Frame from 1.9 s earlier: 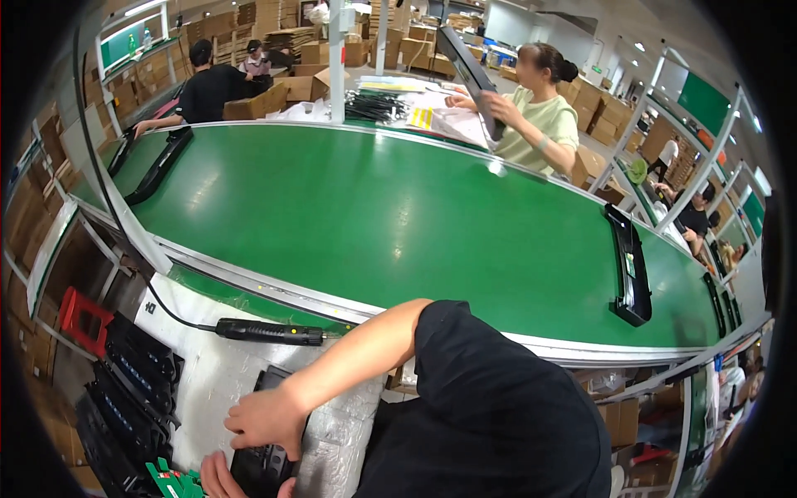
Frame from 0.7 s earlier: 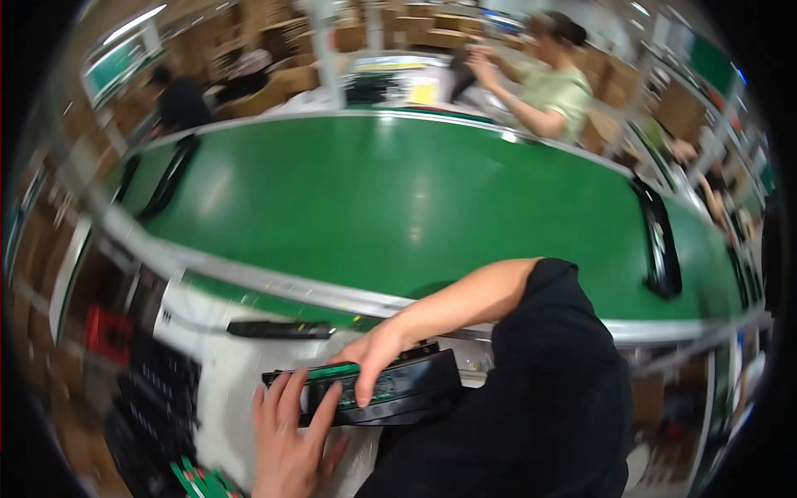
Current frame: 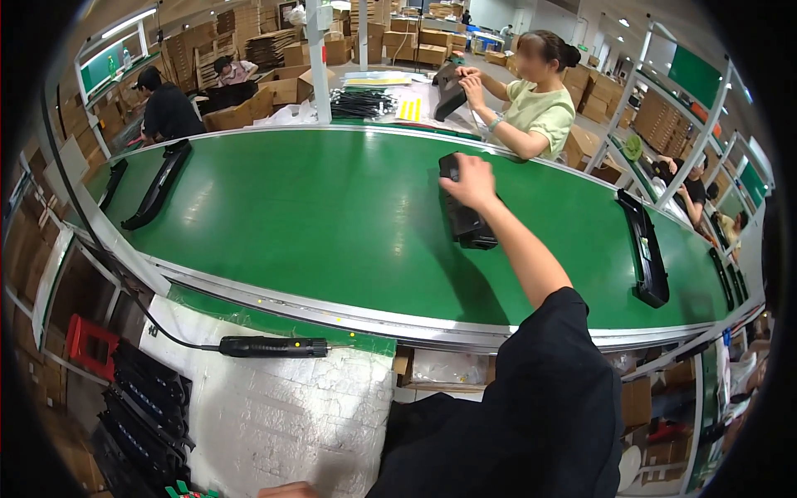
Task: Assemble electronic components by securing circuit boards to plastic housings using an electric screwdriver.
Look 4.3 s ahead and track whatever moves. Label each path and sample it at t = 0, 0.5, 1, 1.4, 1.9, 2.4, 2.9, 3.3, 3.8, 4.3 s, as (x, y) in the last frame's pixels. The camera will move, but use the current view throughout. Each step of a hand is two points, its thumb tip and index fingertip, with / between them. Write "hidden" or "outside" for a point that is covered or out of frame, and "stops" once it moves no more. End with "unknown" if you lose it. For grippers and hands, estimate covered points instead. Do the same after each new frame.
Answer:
stack of black housings with circuit boards: (466, 205) (521, 218) stops
black plastic housing: hidden hidden (161, 369) (173, 369) (243, 395) (295, 430) (328, 461) (365, 489) (352, 466) (352, 466)
black plastic housing: hidden hidden hidden hidden hidden (244, 450) (274, 425) (315, 447) (308, 450) (308, 450)
black plastic housing: hidden hidden hidden hidden hidden (181, 392) (181, 392) (181, 392) (173, 400) (232, 458)
left hand: outside (298, 444)/(296, 448) (296, 440)/(292, 441) (291, 444)/(289, 445) (235, 468)/(235, 453) (245, 474)/(243, 467) (247, 447)/(242, 438) (289, 473)/(274, 459) outside/(248, 481) (231, 467)/(225, 458)
right hand: (441, 186)/(453, 160) (193, 410)/(181, 404) (134, 376)/(143, 343) (149, 374)/(160, 355) (211, 411)/(229, 404) (331, 483)/(301, 460) (320, 419)/(299, 410) (353, 449)/(328, 442) (216, 411)/(226, 413) (185, 414)/(196, 417)

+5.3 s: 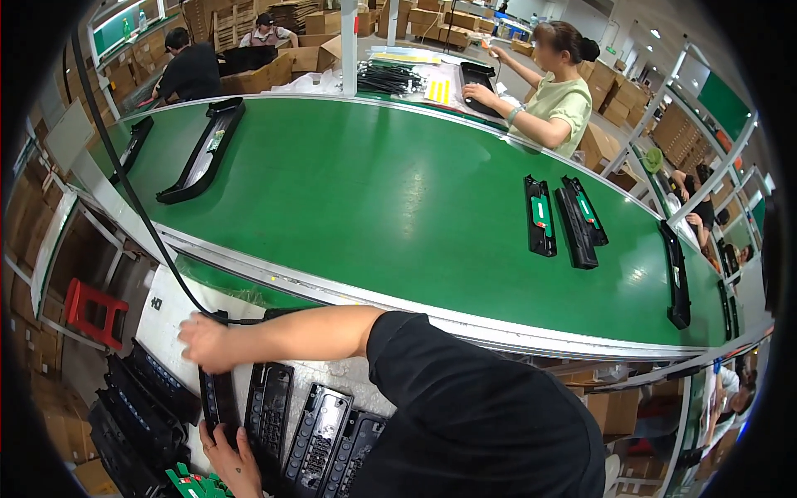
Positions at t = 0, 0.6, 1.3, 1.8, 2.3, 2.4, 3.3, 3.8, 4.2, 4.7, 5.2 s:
black plastic housing: (219, 388) (238, 411) (241, 403) (238, 410) stops
left hand: (238, 434)/(222, 430) (249, 455)/(217, 445) (246, 466)/(218, 451) (252, 471)/(222, 461) (287, 492)/(258, 481) (284, 491)/(260, 480) outside outside outside outside outside
right hand: (208, 373)/(200, 361) (233, 373)/(226, 363) (250, 366)/(233, 353) (248, 372)/(230, 361) (319, 386)/(294, 373) (316, 382)/(292, 370) (316, 345)/(305, 347) (236, 462)/(216, 462) outside outside outside

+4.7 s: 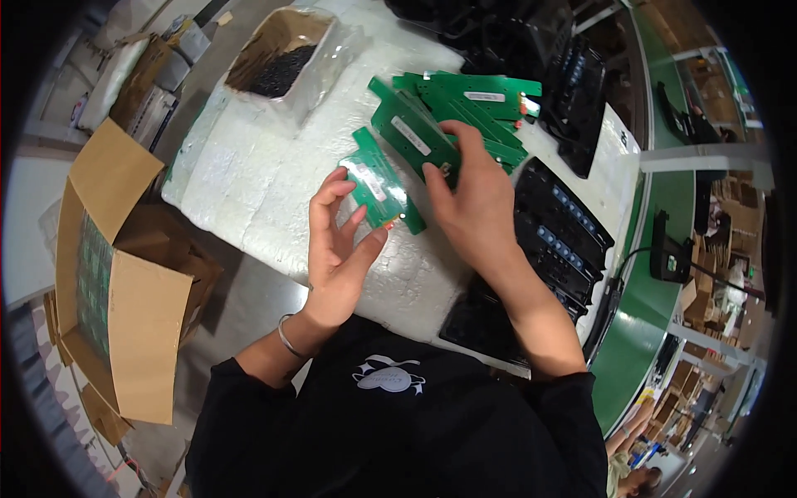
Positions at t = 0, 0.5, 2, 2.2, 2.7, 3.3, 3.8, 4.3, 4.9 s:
green circuit board: (413, 137) (359, 159) (573, 220) (572, 220) (566, 221) (571, 219) (581, 221) stops
green circuit board: hidden hidden (511, 206) (505, 211) (499, 213) (501, 211) (545, 234) (562, 266) (554, 258)
green circuit board: (379, 184) hidden hidden hidden hidden hidden (526, 257) (497, 287) (496, 288)
left hand: (384, 237)/(354, 180) (305, 213)/(303, 171) (529, 187)/(550, 197) (525, 189)/(544, 199) (518, 191)/(534, 200) (520, 191)/(538, 196) (563, 239)/(561, 214) (511, 219)/(513, 200) (504, 217)/(510, 203)
right hand: (431, 171)/(450, 137) (381, 188)/(386, 166) (590, 256)/(599, 234) (593, 253)/(602, 232) (591, 253)/(596, 238) (595, 251)/(600, 237) (553, 289)/(579, 254) (578, 303)/(590, 269) (577, 287)/(583, 273)

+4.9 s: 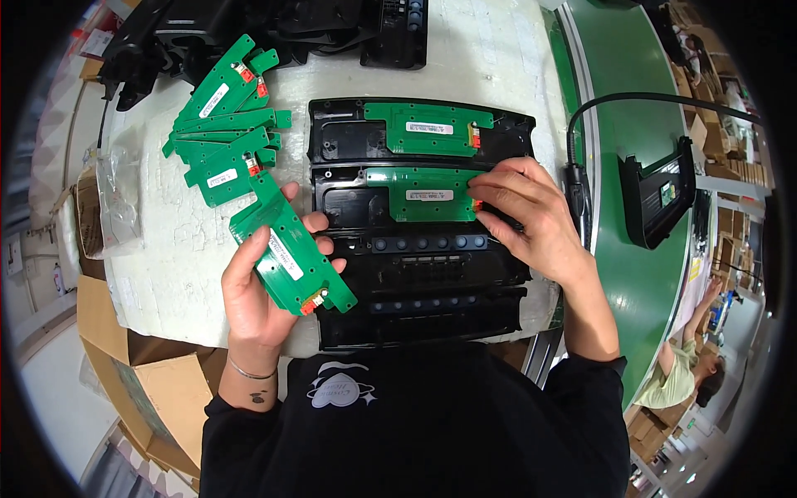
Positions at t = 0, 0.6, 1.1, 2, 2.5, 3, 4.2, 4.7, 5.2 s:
green circuit board: (284, 255) (323, 246) (431, 222) (428, 255) (435, 263) stops
green circuit board: (330, 289) (334, 268) (295, 265) (272, 267) (362, 291) (423, 316) stops
black electric screwdriver: (579, 209) (579, 209) (579, 209) (579, 209) (579, 209) (579, 209) (574, 265) (580, 247) (577, 228)
left hand: (259, 227)/(293, 187) (288, 218)/(322, 176) (261, 235)/(299, 192) (247, 245)/(274, 207) (349, 291)/(366, 208) (353, 321)/(346, 306) (105, 196)/(106, 188) (105, 168)/(111, 168) (89, 174)/(93, 170)
right hand: (487, 214)/(482, 193) (452, 254)/(460, 215) (469, 281)/(467, 232) (480, 279)/(473, 259) (405, 340)/(423, 310) (467, 338)/(463, 318) (570, 249)/(576, 226) (586, 218)/(606, 189) (567, 211)/(587, 193)

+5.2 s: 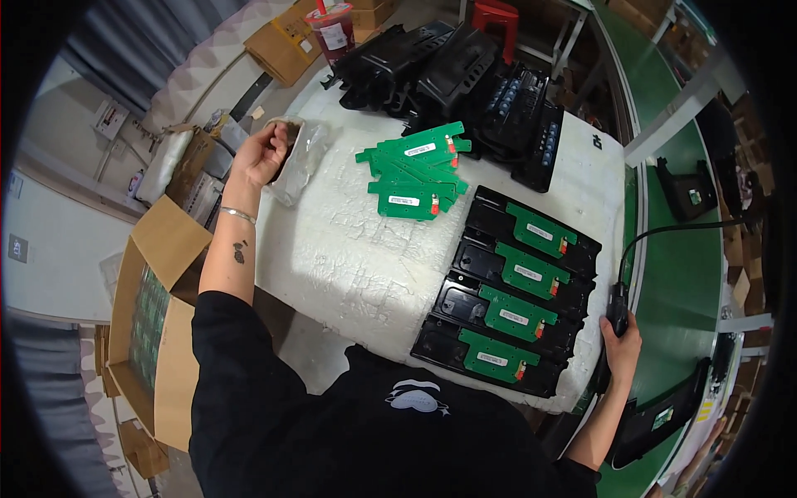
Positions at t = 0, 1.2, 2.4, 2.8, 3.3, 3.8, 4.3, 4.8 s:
black electric screwdriver: (611, 334) (653, 337) (635, 210) (633, 203) (636, 283) (622, 197) (610, 181) (640, 247)
handful of small black screws: (273, 144) hidden hidden hidden hidden (523, 278) (522, 272) (521, 265)
left hand: (276, 122)/(283, 122) (551, 264)/(560, 276) (535, 259)/(543, 265) (531, 255)/(539, 257) (523, 244)/(533, 249) (533, 247)/(551, 265) (537, 253)/(545, 262) (519, 230)/(528, 233)
right hand: (608, 322)/(625, 313) (680, 348)/(712, 317) (607, 190)/(618, 175) (603, 185)/(612, 175) (653, 279)/(678, 243) (594, 175)/(607, 157) (579, 164)/(586, 158) (661, 231)/(672, 188)

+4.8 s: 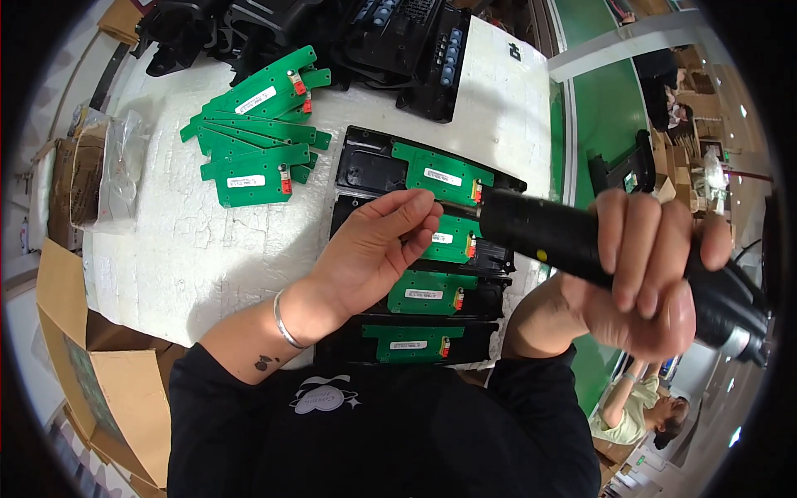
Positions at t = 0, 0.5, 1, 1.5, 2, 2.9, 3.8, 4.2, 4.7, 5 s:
black electric screwdriver: (616, 259) (598, 225) (560, 113) (547, 91) (607, 264) (506, 71) (616, 284) (611, 285) (610, 285) (587, 233)
handful of small black screws: (426, 245) (423, 238) (429, 258) hidden hidden hidden hidden hidden hidden (434, 265)
left hand: (417, 197)/(430, 196) (418, 191)/(455, 212) (444, 227)/(459, 236) (433, 211)/(446, 206) (409, 189)/(425, 198) (454, 236)/(460, 241) (417, 194)/(429, 205) (422, 196)/(432, 210) (420, 191)/(429, 216) (450, 222)/(478, 238)
right hand: (672, 296)/(713, 246) (627, 216)/(661, 159) (528, 87)/(541, 69) (505, 73)/(516, 57) (661, 308)/(713, 249) (450, 58)/(463, 41) (671, 334)/(720, 278) (672, 328)/(718, 272) (669, 323)/(715, 267) (608, 216)/(641, 160)

